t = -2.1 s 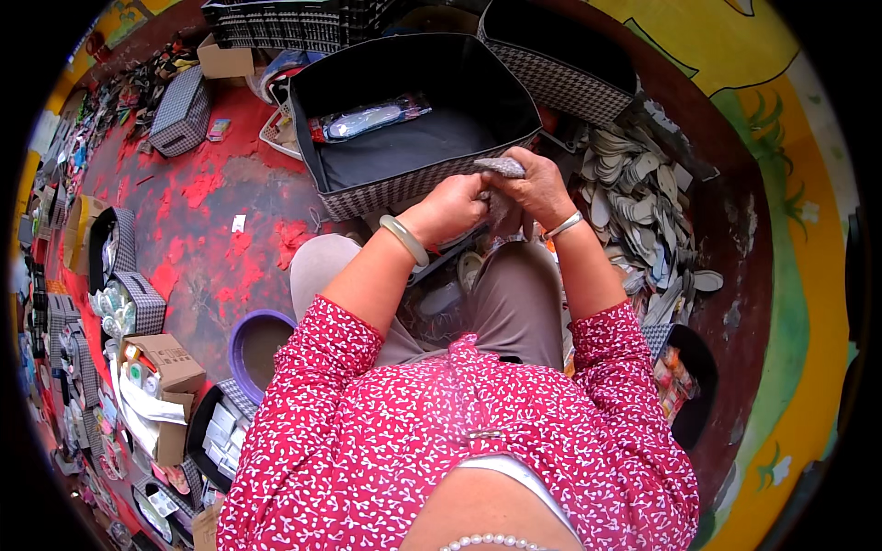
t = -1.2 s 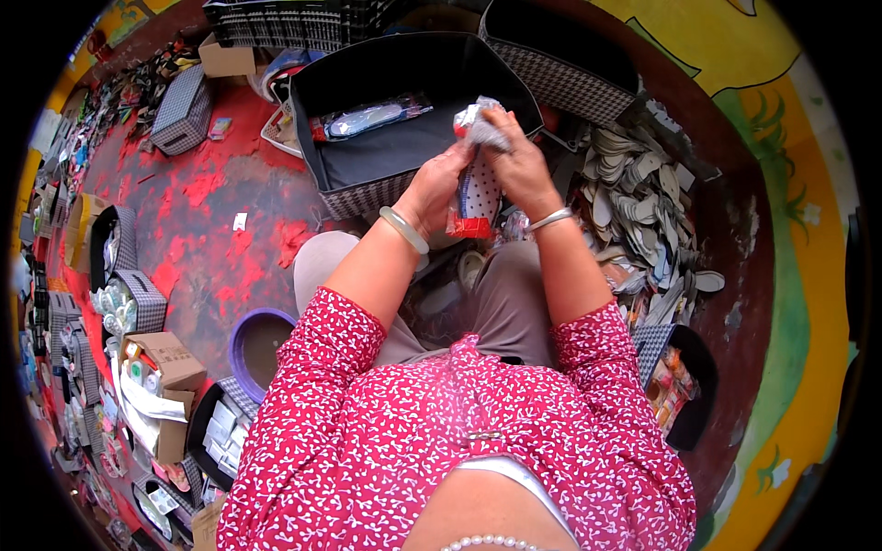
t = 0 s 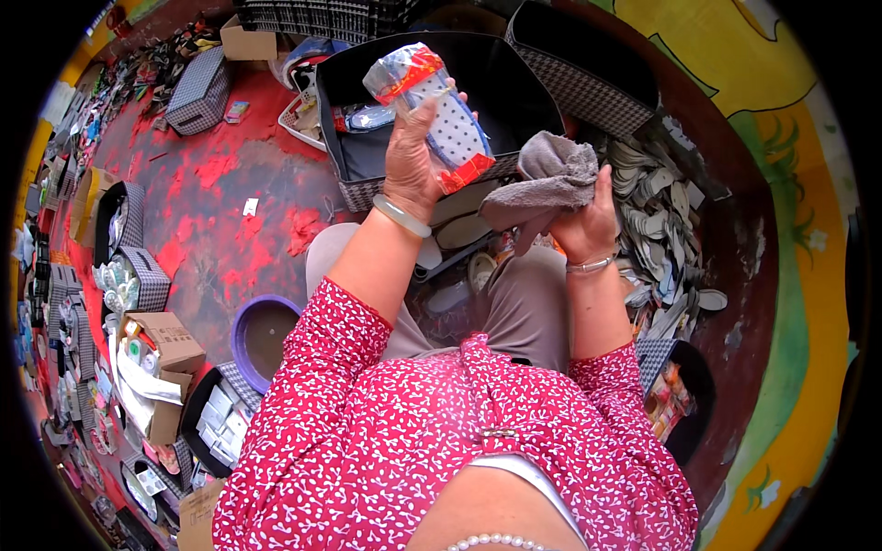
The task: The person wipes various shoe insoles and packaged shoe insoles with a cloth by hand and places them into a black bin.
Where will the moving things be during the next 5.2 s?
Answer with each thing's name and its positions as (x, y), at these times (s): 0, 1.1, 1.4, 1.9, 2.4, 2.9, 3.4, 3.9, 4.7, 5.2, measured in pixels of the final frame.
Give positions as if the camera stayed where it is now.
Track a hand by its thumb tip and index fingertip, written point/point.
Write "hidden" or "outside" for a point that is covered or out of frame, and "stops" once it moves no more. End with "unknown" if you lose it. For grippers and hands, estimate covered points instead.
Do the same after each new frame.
grey wiping cloth: (543, 182) (474, 262) (521, 199) (482, 236) (486, 184) (502, 194) (625, 135) (491, 162) (574, 163) (575, 179)
packaged polka-dot insoles: (434, 117) (422, 116) (426, 114) (464, 125) (455, 147) (443, 135) (495, 168) (497, 216) (504, 173) (505, 186)
left hand: (425, 100)/(435, 78) (415, 97)/(414, 74) (419, 100)/(414, 71) (471, 132)/(470, 110) (451, 126)/(472, 134) (426, 113)/(450, 102) (501, 163)/(510, 130) (498, 176)/(524, 155) (500, 169)/(510, 107) (506, 178)/(521, 128)
right hand: (605, 164)/(561, 140) (466, 258)/(457, 253) (562, 163)/(529, 160) (475, 188)/(472, 176) (503, 190)/(501, 185) (517, 201)/(515, 196) (705, 97)/(685, 75) (499, 162)/(503, 130) (608, 146)/(576, 122) (617, 142)/(605, 135)

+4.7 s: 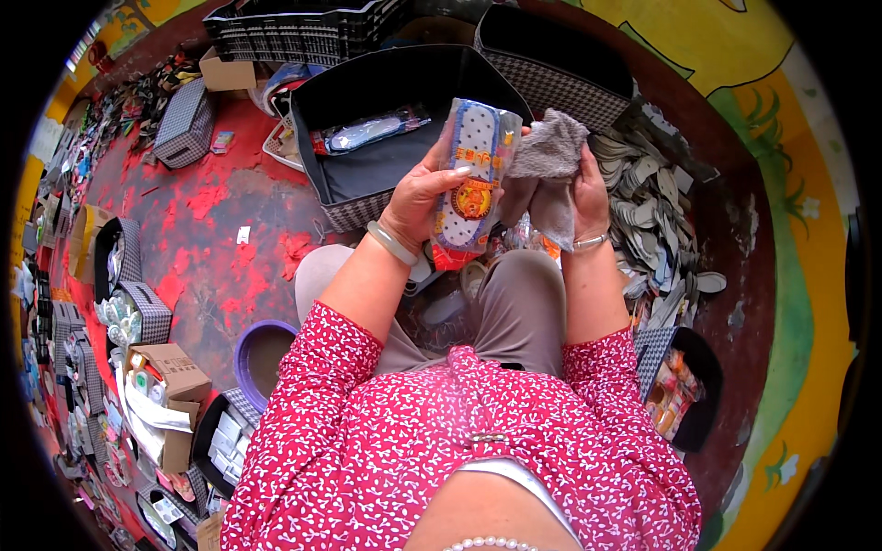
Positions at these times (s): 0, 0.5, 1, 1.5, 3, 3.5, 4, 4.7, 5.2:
grey wiping cloth: (547, 163) (551, 178) (518, 173) (520, 226) (484, 199) (481, 243) (483, 258) stops
packaged polka-dot insoles: (474, 182) (478, 194) (480, 208) (486, 219) (453, 137) (376, 88) (381, 123) (366, 132) (360, 134)
left hand: (469, 179)/(474, 115) (476, 186)/(488, 135) (488, 194)/(502, 148) (501, 206)/(516, 168) (439, 142)/(457, 131) (360, 99)/(367, 88) (352, 138)/(360, 124) (364, 153)/(376, 138) (336, 164)/(339, 158)
right hand: (579, 141)/(544, 121) (589, 136)/(577, 130) (529, 208)/(519, 161) (515, 156)/(527, 158) (458, 226)/(454, 217) (488, 225)/(484, 224) (490, 228)/(486, 231) (492, 233)/(486, 235) (497, 225)/(492, 227)

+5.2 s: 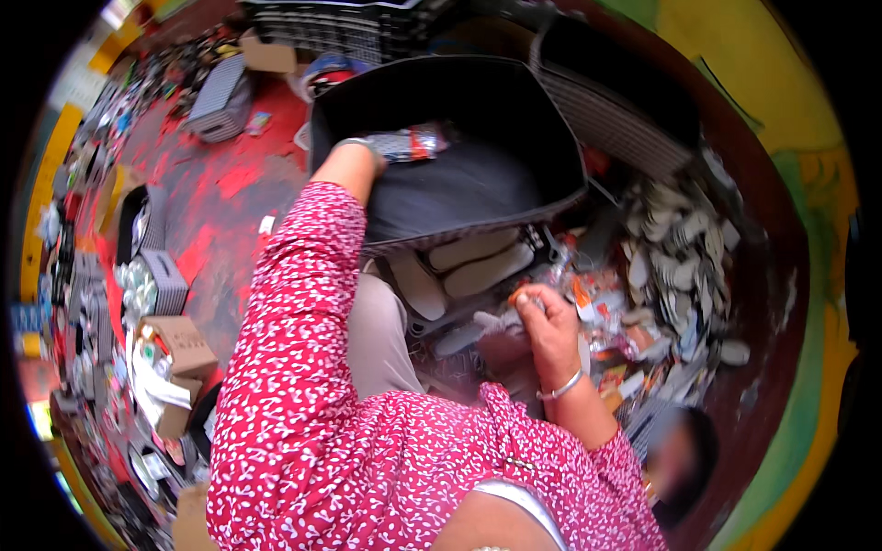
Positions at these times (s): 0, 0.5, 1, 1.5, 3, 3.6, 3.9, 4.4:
grey wiping cloth: (502, 333) (675, 364) (557, 366) (568, 341) hidden hidden (622, 346) (574, 335)
packaged blue-edged grey insoles: hidden hidden hidden hidden (612, 296) (614, 264) (631, 275) (622, 240)
left hand: (368, 175)/(373, 166) (427, 154)/(448, 134) (473, 279)/(484, 266) (471, 283)/(487, 274) (585, 262)/(593, 285) (573, 292)/(592, 256) (576, 297)/(596, 261) (556, 244)/(593, 231)
right hand: (523, 297)/(516, 297) (705, 349)/(703, 344) (569, 337)/(567, 335) (589, 315)/(590, 321) (644, 333)/(648, 316) (666, 320)/(670, 307) (686, 292)/(674, 274) (597, 267)/(591, 261)

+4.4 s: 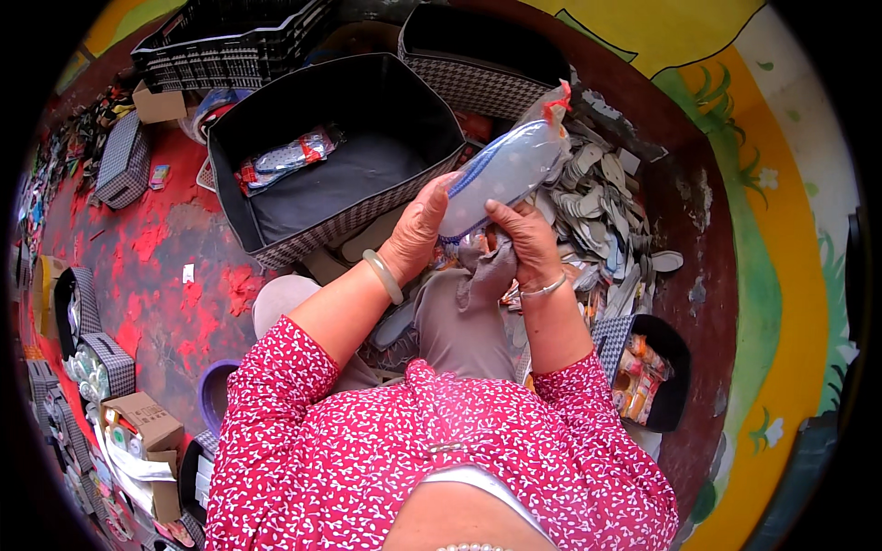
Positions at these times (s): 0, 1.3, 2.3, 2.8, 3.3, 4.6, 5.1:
grey wiping cloth: (489, 270) (501, 254) (505, 248) (493, 245) (495, 244) (488, 129) (436, 167)
packaged blue-edged grey insoles: (503, 172) (505, 178) (522, 181) (510, 168) (489, 178) (458, 211) (447, 181)
left hand: (440, 187)/(477, 174) (457, 195)/(443, 187) (433, 176)/(434, 170) (444, 190)/(462, 169) (385, 150)/(459, 150) (443, 253)/(480, 196) (427, 238)/(455, 186)
right hand: (490, 203)/(483, 202) (539, 177)/(517, 173) (531, 181)/(526, 175) (508, 172)/(500, 166) (496, 170)/(487, 166) (509, 117)/(511, 100) (433, 213)/(424, 185)

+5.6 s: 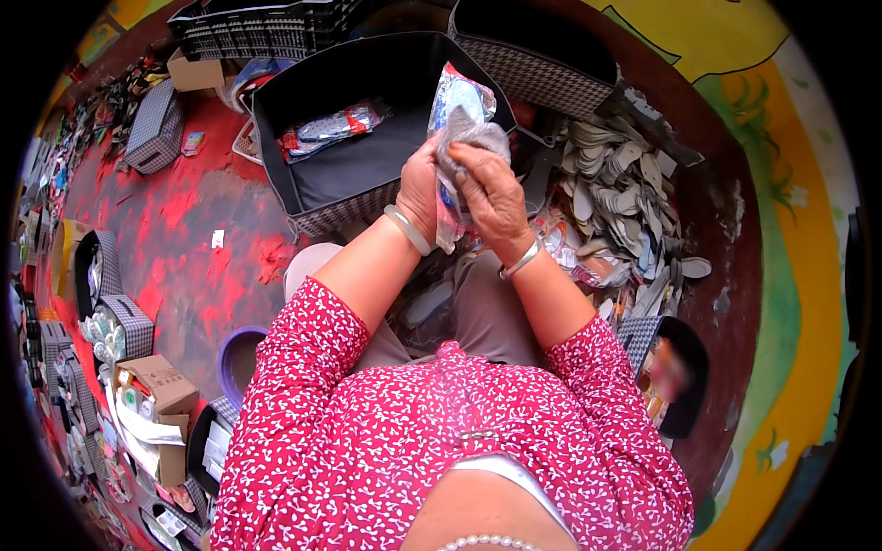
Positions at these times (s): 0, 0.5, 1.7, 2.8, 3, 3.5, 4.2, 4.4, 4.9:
grey wiping cloth: (478, 146) (451, 202) (492, 192) (469, 195) (471, 188) (473, 162) (575, 148) (554, 176) (530, 181)
packaged blue-edged grey insoles: (459, 138) (436, 131) (480, 139) (473, 159) (476, 174) (477, 189) (487, 221) (484, 234) (478, 238)
left hand: (442, 130)/(479, 128) (415, 120)/(453, 107) (458, 134)/(500, 142) (440, 123)/(501, 138) (449, 128)/(503, 140) (496, 199)/(510, 159) (484, 234)/(527, 186) (483, 247)/(529, 210) (490, 241)/(519, 221)
right hand: (460, 175)/(455, 153) (445, 252)/(431, 236) (518, 190)/(494, 171) (461, 228)/(454, 190) (483, 172)/(480, 144) (472, 168)/(480, 141) (629, 134)/(577, 109) (604, 166)/(549, 135) (524, 187)/(521, 183)

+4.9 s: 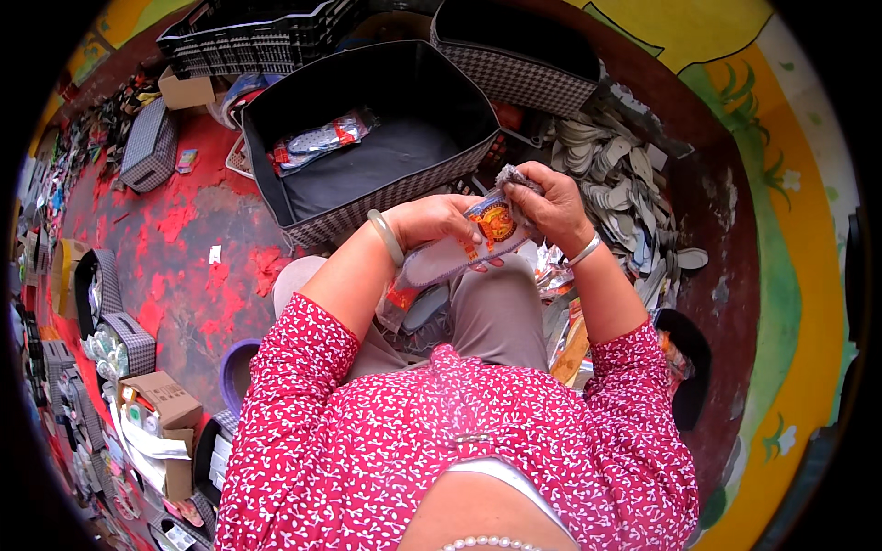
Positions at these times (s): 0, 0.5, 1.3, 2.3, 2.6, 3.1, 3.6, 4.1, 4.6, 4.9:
grey wiping cloth: (514, 180) (518, 166) (561, 195) (545, 128) (449, 158) (425, 197) (511, 166) (451, 224) (459, 235) (462, 276)
packaged blue-edged grey insoles: (466, 240) (468, 235) (467, 213) (455, 192) (450, 185) (403, 146) (393, 129) (403, 134) (397, 142) (380, 143)
left hand: (478, 242)/(507, 221) (482, 239)/(513, 218) (471, 217)/(497, 182) (449, 142)/(486, 152) (428, 137)/(456, 136) (382, 120)/(413, 111) (365, 98)/(396, 78) (384, 108)/(405, 92) (372, 111)/(387, 94) (341, 109)/(367, 94)
right hand: (508, 187)/(506, 184) (517, 165)/(519, 175) (611, 179)/(563, 143) (566, 113)/(565, 100) (436, 166)/(433, 135) (423, 238)/(404, 208) (555, 149)/(517, 132) (432, 207)/(425, 201) (441, 228)/(433, 223) (461, 273)/(448, 258)

